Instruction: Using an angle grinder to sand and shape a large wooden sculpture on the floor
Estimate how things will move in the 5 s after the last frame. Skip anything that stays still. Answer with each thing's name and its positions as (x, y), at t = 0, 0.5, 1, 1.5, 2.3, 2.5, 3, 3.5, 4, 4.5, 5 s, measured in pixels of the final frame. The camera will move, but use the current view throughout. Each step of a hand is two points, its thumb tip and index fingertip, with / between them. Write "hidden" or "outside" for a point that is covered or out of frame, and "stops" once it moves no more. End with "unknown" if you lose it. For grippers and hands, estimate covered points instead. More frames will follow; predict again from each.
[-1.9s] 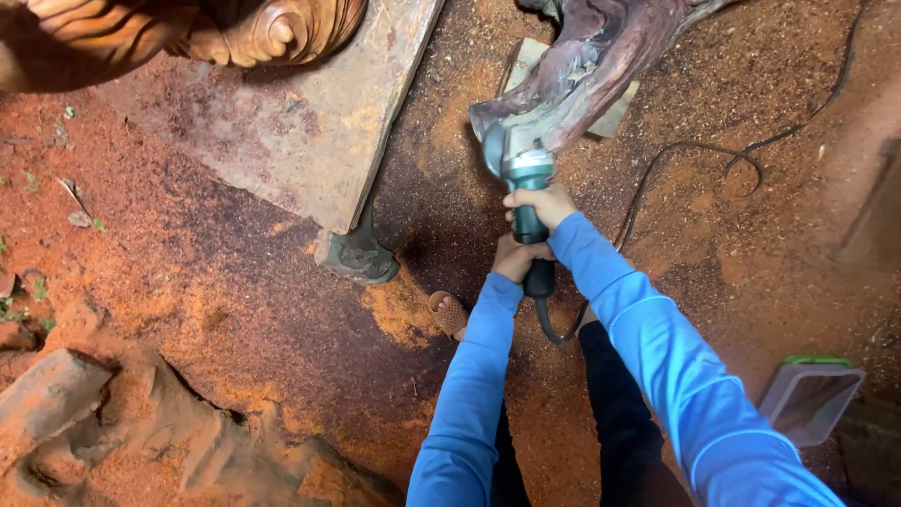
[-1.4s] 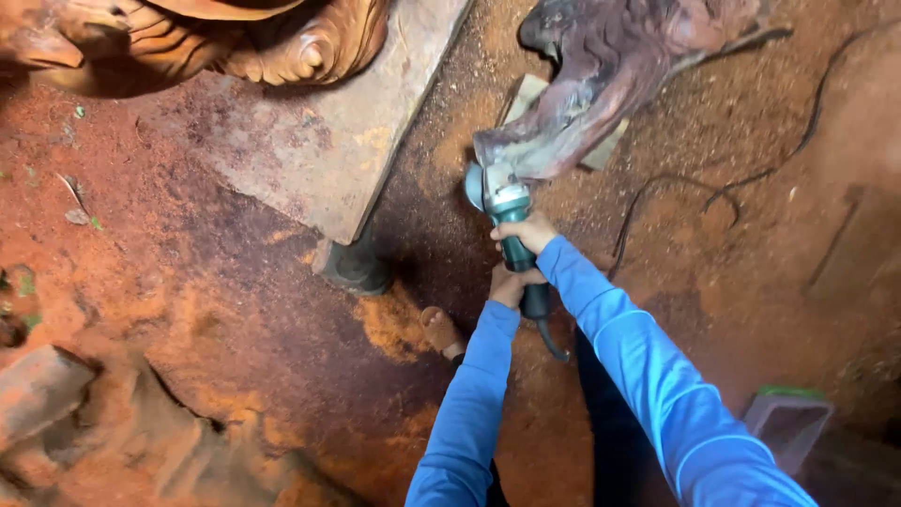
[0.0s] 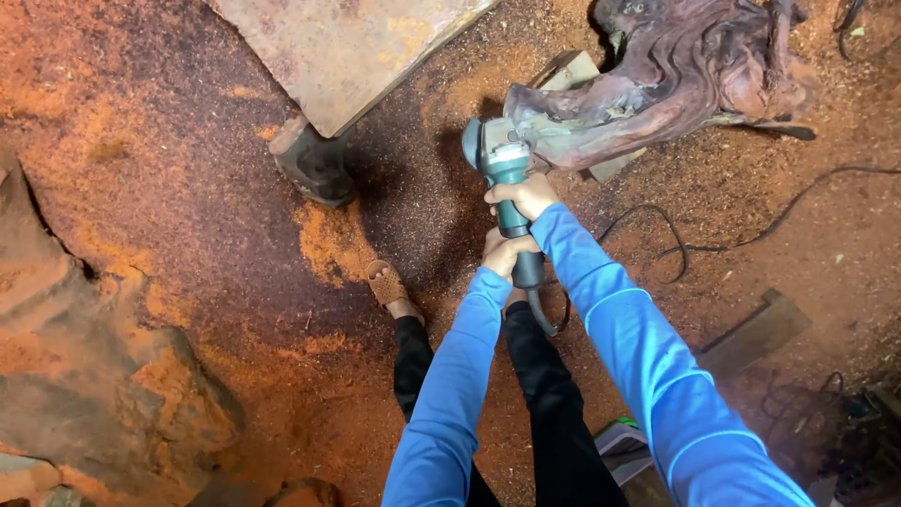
teal corded angle grinder: (508, 190) (539, 183) (520, 187) (560, 195) (519, 196) (508, 195) (491, 201) (531, 182) (493, 187) (479, 198) (480, 185)
left hand: (549, 242)/(538, 229) (567, 240)/(557, 226) (548, 245)/(536, 232) (580, 255)/(568, 242) (539, 254)/(531, 239) (534, 255)/(527, 238) (527, 255)/(518, 237) (555, 244)/(545, 229) (523, 248)/(516, 229) (510, 256)/(503, 240) (504, 243)/(503, 228)
right hand: (485, 201)/(495, 196) (506, 192)/(516, 185) (495, 193)/(500, 194) (524, 199)/(533, 194) (483, 202)/(498, 196) (480, 200)/(488, 197) (468, 207)/(475, 207) (496, 186)/(511, 183) (471, 192)/(482, 192) (452, 205)/(476, 201) (455, 191)/(481, 185)

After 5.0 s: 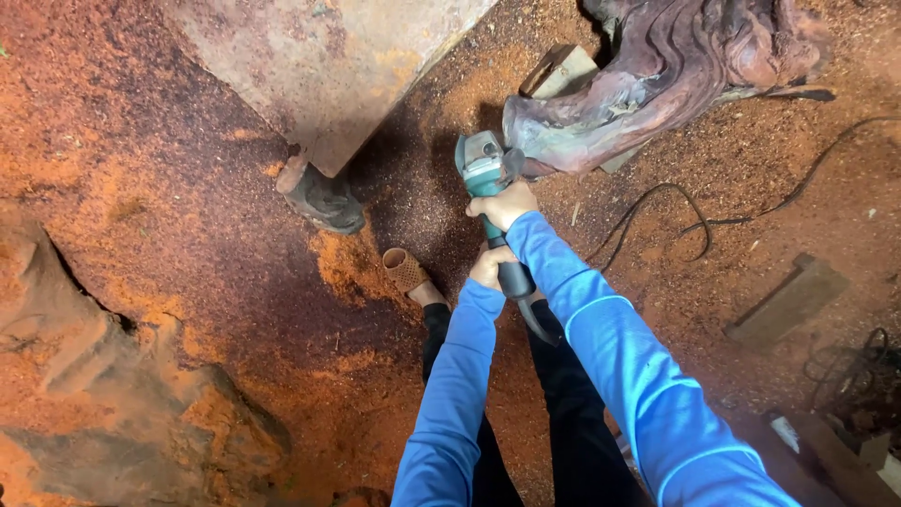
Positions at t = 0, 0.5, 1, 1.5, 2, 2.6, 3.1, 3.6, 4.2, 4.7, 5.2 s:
teal corded angle grinder: (490, 201) (493, 192) (509, 194) (500, 213) (500, 208) (540, 202) (541, 207) (622, 205) (556, 226) (530, 231) (532, 224)
left hand: (521, 255)/(518, 240) (525, 247)/(520, 235) (539, 254)/(532, 238) (530, 273)/(520, 255) (528, 270)/(522, 251) (552, 268)/(546, 251) (562, 266)/(554, 250) (637, 270)/(622, 256) (578, 283)/(565, 265) (565, 274)/(554, 252) (555, 263)/(545, 238)
right hand: (466, 214)/(491, 201) (473, 198)/(488, 199) (481, 198)/(496, 195) (477, 221)/(484, 222) (477, 217)/(485, 220) (510, 205)/(519, 203) (515, 212)/(518, 211) (591, 215)/(595, 209) (529, 241)/(541, 226) (511, 246)/(528, 223) (516, 242)/(526, 223)

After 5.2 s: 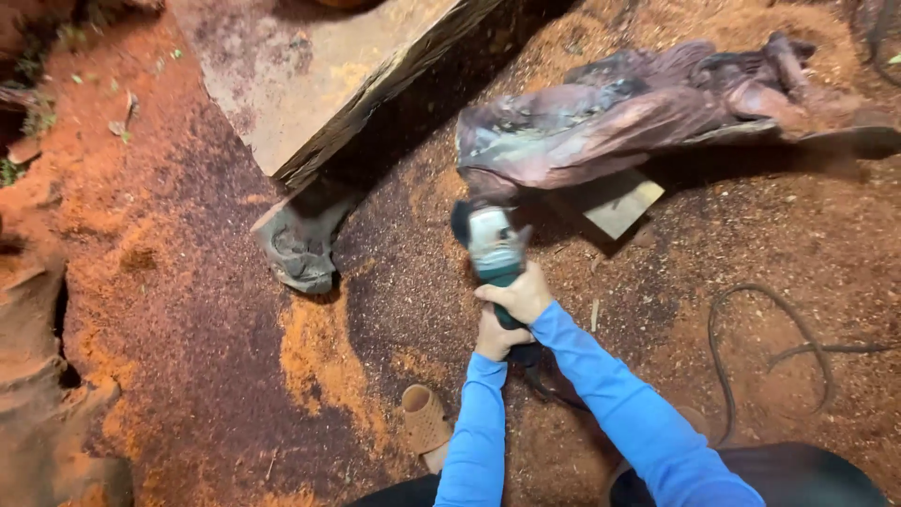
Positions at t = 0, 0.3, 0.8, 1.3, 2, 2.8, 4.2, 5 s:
teal corded angle grinder: (498, 273) (508, 263) (570, 249) (593, 248) (569, 262) (584, 245) (647, 230) (664, 228)
left hand: (535, 336)/(521, 300) (562, 327)/(530, 289) (610, 322)/(589, 298) (633, 319)/(609, 293) (610, 325)/(587, 301) (625, 304)/(592, 280) (676, 301)/(632, 272) (705, 292)/(654, 265)
right hand: (474, 291)/(491, 273) (482, 289)/(498, 268) (541, 267)/(550, 258) (566, 265)/(575, 251) (548, 284)/(555, 260) (564, 269)/(567, 235) (611, 263)/(617, 230) (639, 261)/(628, 236)

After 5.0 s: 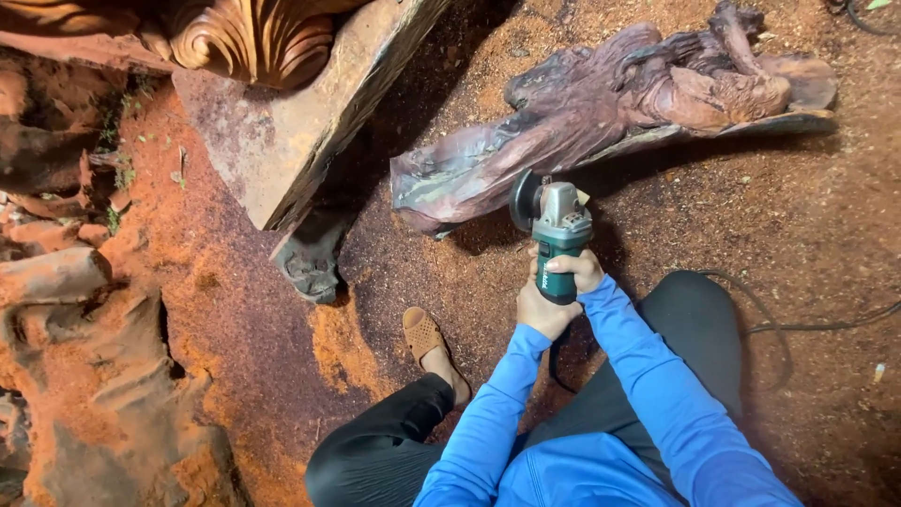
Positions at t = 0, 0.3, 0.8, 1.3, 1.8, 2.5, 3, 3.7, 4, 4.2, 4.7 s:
teal corded angle grinder: (559, 244) (548, 253) (524, 268) (543, 255) (553, 244) (508, 265) (533, 254) (517, 261) (497, 267) (530, 247) (542, 237)
left hand: (586, 301)/(557, 274) (575, 308)/(553, 288) (568, 319)/(548, 299) (574, 311)/(553, 292) (573, 306)/(551, 282) (544, 314)/(525, 296) (562, 309)/(543, 287) (554, 309)/(530, 289) (542, 317)/(519, 296) (566, 306)/(543, 281) (565, 298)/(547, 273)
right hand: (537, 274)/(530, 252) (528, 290)/(527, 264) (505, 296)/(513, 272) (524, 286)/(528, 270) (525, 274)/(526, 255) (487, 294)/(490, 266) (507, 279)/(515, 264) (495, 296)/(499, 277) (483, 296)/(485, 269) (506, 271)/(511, 250) (542, 212)/(556, 178)

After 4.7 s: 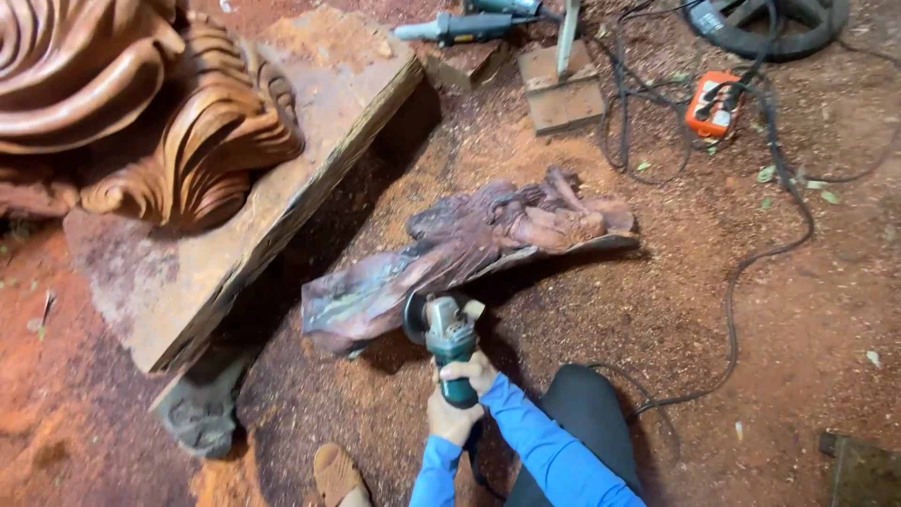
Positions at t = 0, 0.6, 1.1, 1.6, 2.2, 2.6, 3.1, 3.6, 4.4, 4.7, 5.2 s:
teal corded angle grinder: (452, 349) (440, 373) (467, 357) (466, 357) (465, 358) (461, 361) (515, 341) (565, 350) (532, 331) (485, 360) (480, 350)
left hand: (482, 407)/(462, 384) (486, 420)/(465, 402) (494, 414)/(474, 396) (497, 408)/(474, 393) (500, 406)/(477, 391) (497, 410)/(474, 394) (360, 387)/(346, 388) (560, 426)/(529, 367) (553, 396)/(513, 343) (548, 385)/(498, 349) (541, 377)/(506, 354)
right hand: (449, 325)/(457, 296) (433, 409)/(432, 375) (445, 382)/(443, 361) (449, 382)/(444, 362) (453, 387)/(446, 371) (447, 391)/(442, 375) (512, 373)/(484, 340) (552, 379)/(538, 348) (514, 370)/(519, 342) (483, 394)/(483, 365) (468, 377)/(471, 358)

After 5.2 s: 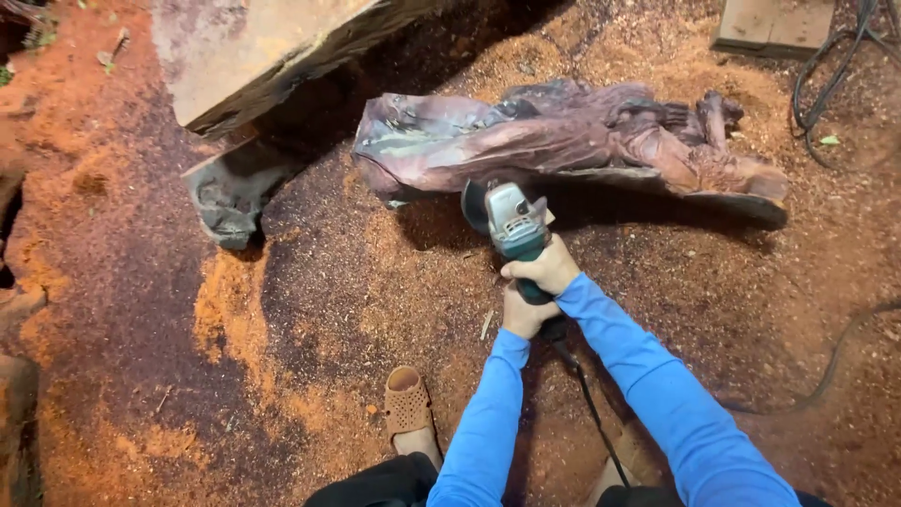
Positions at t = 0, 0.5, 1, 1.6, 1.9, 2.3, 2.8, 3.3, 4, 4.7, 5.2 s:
teal corded angle grinder: (524, 248) (508, 250) (496, 250) (520, 242) (518, 247) (529, 246) (519, 250) (507, 254) (524, 249) (528, 255) (537, 253)
left hand: (575, 305)/(547, 267) (562, 309)/(540, 280) (543, 310)/(522, 282) (551, 311)/(532, 284) (554, 311)/(534, 285) (557, 310)/(538, 285) (557, 313)/(536, 288) (556, 314)/(535, 287) (548, 318)/(531, 289) (559, 317)/(539, 291) (560, 317)/(541, 289)
right hand: (499, 267)/(511, 249) (487, 278)/(496, 260) (475, 279)/(487, 250) (491, 271)/(504, 248) (493, 281)/(504, 253) (500, 282)/(511, 257) (495, 281)/(506, 258) (484, 281)/(493, 260) (491, 269)/(504, 253) (501, 282)/(511, 263) (506, 279)/(516, 260)

